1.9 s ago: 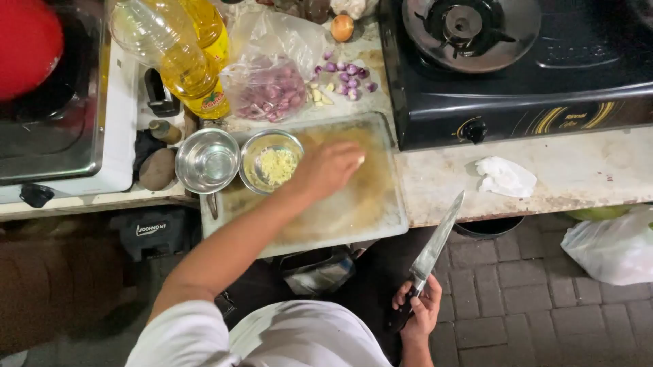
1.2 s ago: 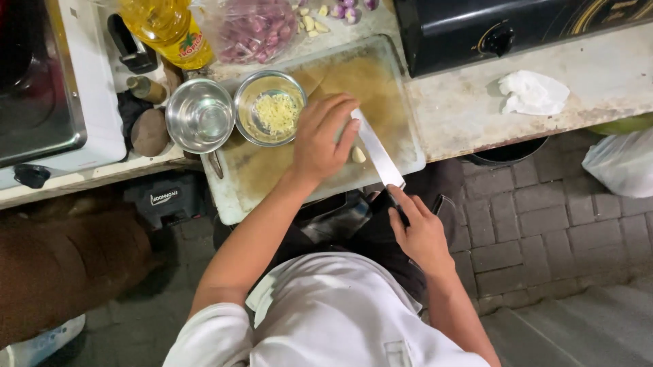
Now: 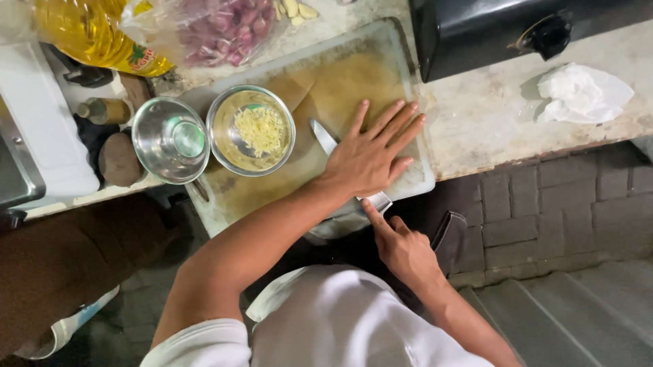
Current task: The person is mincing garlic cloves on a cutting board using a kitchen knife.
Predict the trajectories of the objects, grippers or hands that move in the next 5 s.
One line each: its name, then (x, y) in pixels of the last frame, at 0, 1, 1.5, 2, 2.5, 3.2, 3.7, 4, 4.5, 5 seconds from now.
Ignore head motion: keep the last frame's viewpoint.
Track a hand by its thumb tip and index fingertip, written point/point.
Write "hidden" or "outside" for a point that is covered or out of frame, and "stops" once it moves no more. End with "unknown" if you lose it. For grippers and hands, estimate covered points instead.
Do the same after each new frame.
black-handled kitchen knife: (373, 200) (377, 176) (379, 202) (375, 206) (360, 220) (365, 197) (350, 182) (347, 177) (346, 175) (342, 177)
peeled garlic clove: (351, 181) (351, 181) (352, 185) (353, 186) (347, 197) (350, 189) stops
left hand: (409, 159)/(425, 118) (323, 202)/(326, 197) (341, 202)/(349, 185) (352, 201)/(347, 194) (342, 206)/(341, 202) (349, 203)/(345, 202) (343, 204)/(342, 207) (345, 199)/(336, 204) (344, 199)/(334, 203) (341, 201)/(342, 196)
right hand: (383, 230)/(365, 205) (385, 235)/(384, 202) (385, 249)/(384, 215) (377, 252)/(380, 219) (368, 260)/(366, 223) (381, 242)/(378, 205) (368, 233)/(363, 192) (365, 232)/(363, 191) (362, 227)/(357, 188) (360, 226)/(354, 185)

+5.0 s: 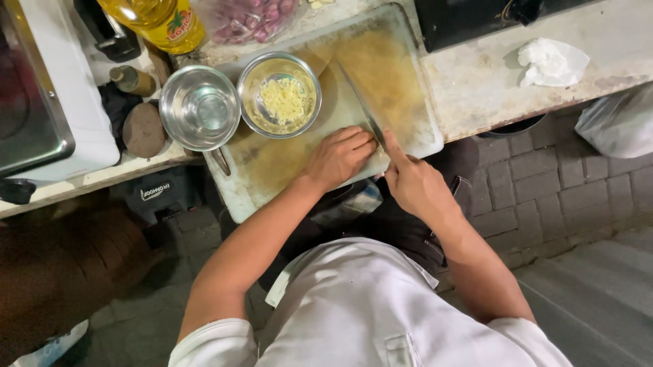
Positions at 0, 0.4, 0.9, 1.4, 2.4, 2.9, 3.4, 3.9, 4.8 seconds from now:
black-handled kitchen knife: (374, 126) (373, 126) (371, 126) (368, 124) (369, 128) (369, 134) (371, 137) (367, 134) (360, 129)
peeled garlic clove: (379, 147) (379, 150) (377, 149) (374, 142) (370, 145) (370, 150) (369, 146) (369, 151) (364, 149)
left hand: (374, 148)/(372, 149) (372, 151)/(371, 150) (372, 152)/(373, 148) (369, 149)/(366, 151) (366, 148)/(362, 154) (367, 154)/(362, 155) (367, 152)/(366, 150) (368, 155)/(362, 156) (363, 154)/(358, 157)
right hand: (393, 171)/(386, 133) (393, 168)/(384, 131) (394, 170)/(383, 132) (391, 173)/(380, 137) (390, 169)/(378, 133) (388, 173)/(378, 136) (398, 183)/(386, 144) (389, 174)/(378, 137) (378, 167)/(369, 129)

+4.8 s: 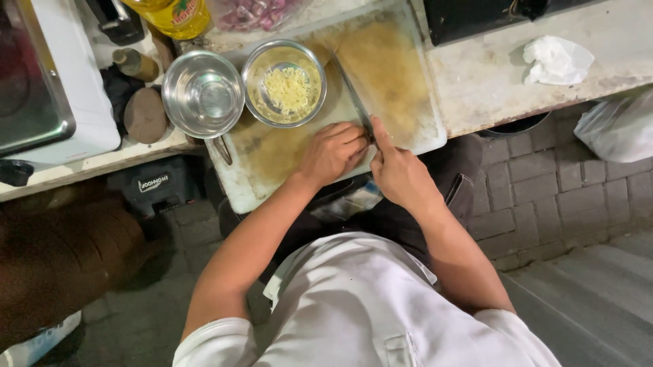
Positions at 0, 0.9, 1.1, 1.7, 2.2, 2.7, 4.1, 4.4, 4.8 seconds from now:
black-handled kitchen knife: (365, 119) (367, 125) (363, 126) (363, 125) (362, 126) (359, 125) (372, 130) (377, 133) (371, 129)
right hand: (383, 158)/(374, 120) (385, 167)/(377, 128) (378, 172)/(374, 135) (382, 168)/(376, 129) (376, 169)/(374, 132) (374, 171)/(372, 132) (395, 177)/(384, 137) (402, 179)/(391, 137) (391, 173)/(383, 133)

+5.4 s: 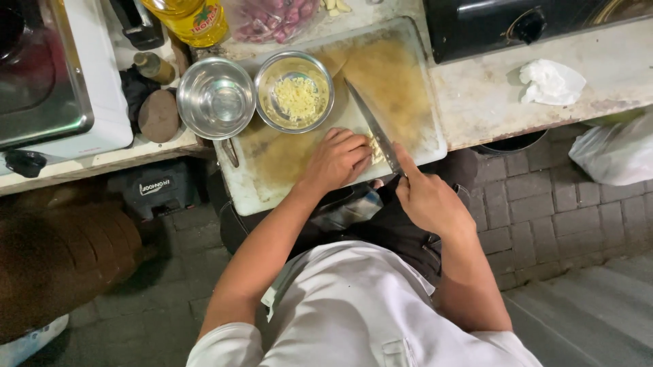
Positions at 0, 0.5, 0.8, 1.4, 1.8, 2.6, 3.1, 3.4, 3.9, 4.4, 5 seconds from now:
black-handled kitchen knife: (384, 143) (376, 140) (375, 141) (371, 135) (396, 141) (376, 139) (373, 141) (370, 135) (364, 135) (365, 131) (381, 137)
left hand: (371, 155)/(369, 155) (374, 154)/(365, 156) (373, 155)/(367, 155) (372, 154)/(368, 154) (351, 153)/(348, 156) (361, 148)/(369, 145) (354, 137)/(353, 142) (360, 141)/(352, 150) (359, 148)/(350, 160) (361, 149)/(358, 155) (367, 149)/(369, 154)
right hand: (406, 185)/(398, 147) (397, 191)/(390, 148) (390, 184)/(384, 143) (386, 174)/(382, 140) (420, 177)/(407, 139) (396, 184)/(389, 144) (389, 188)/(384, 144) (386, 184)/(381, 142) (379, 181)/(377, 142) (380, 175)/(378, 136) (399, 185)/(392, 143)

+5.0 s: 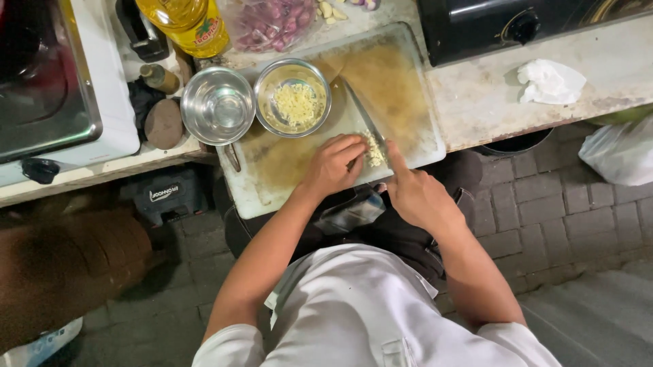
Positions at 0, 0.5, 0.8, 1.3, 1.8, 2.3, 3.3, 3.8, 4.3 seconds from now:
black-handled kitchen knife: (377, 139) (369, 139) (366, 140) (362, 135) (362, 141) (362, 141) (356, 139) (397, 148) (383, 134)
left hand: (365, 150)/(366, 156) (366, 159)/(365, 159) (364, 160)/(362, 161) (362, 161)/(359, 163) (361, 160)/(356, 163) (361, 160)/(358, 161) (354, 155)/(343, 167) (355, 146)/(356, 131) (366, 146)/(378, 140)
right hand: (397, 186)/(389, 144) (383, 183)/(379, 142) (380, 182)/(379, 143) (376, 177)/(374, 141) (381, 185)/(375, 148) (377, 186)/(374, 147) (369, 185)/(370, 148) (414, 183)/(406, 149) (396, 181)/(394, 142)

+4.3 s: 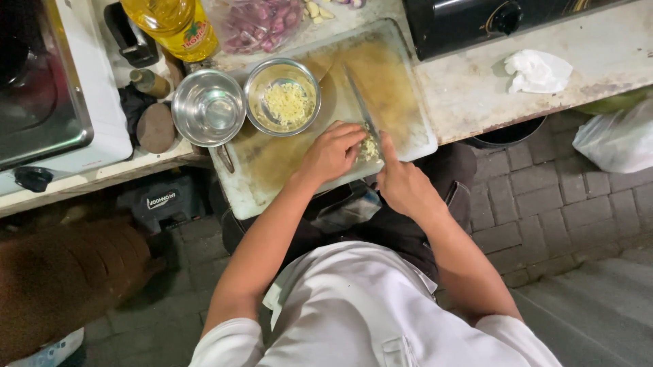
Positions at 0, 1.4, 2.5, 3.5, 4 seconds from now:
black-handled kitchen knife: (372, 131) (354, 133) (359, 133) (361, 132) (352, 130)
left hand: (357, 143)/(368, 136) (352, 157)/(347, 158) (350, 158)/(349, 158) (355, 148)/(353, 147) (353, 149)/(349, 150)
right hand: (388, 175)/(384, 138) (366, 178)/(368, 142) (371, 165)/(370, 136) (376, 174)/(374, 134) (365, 170)/(365, 133)

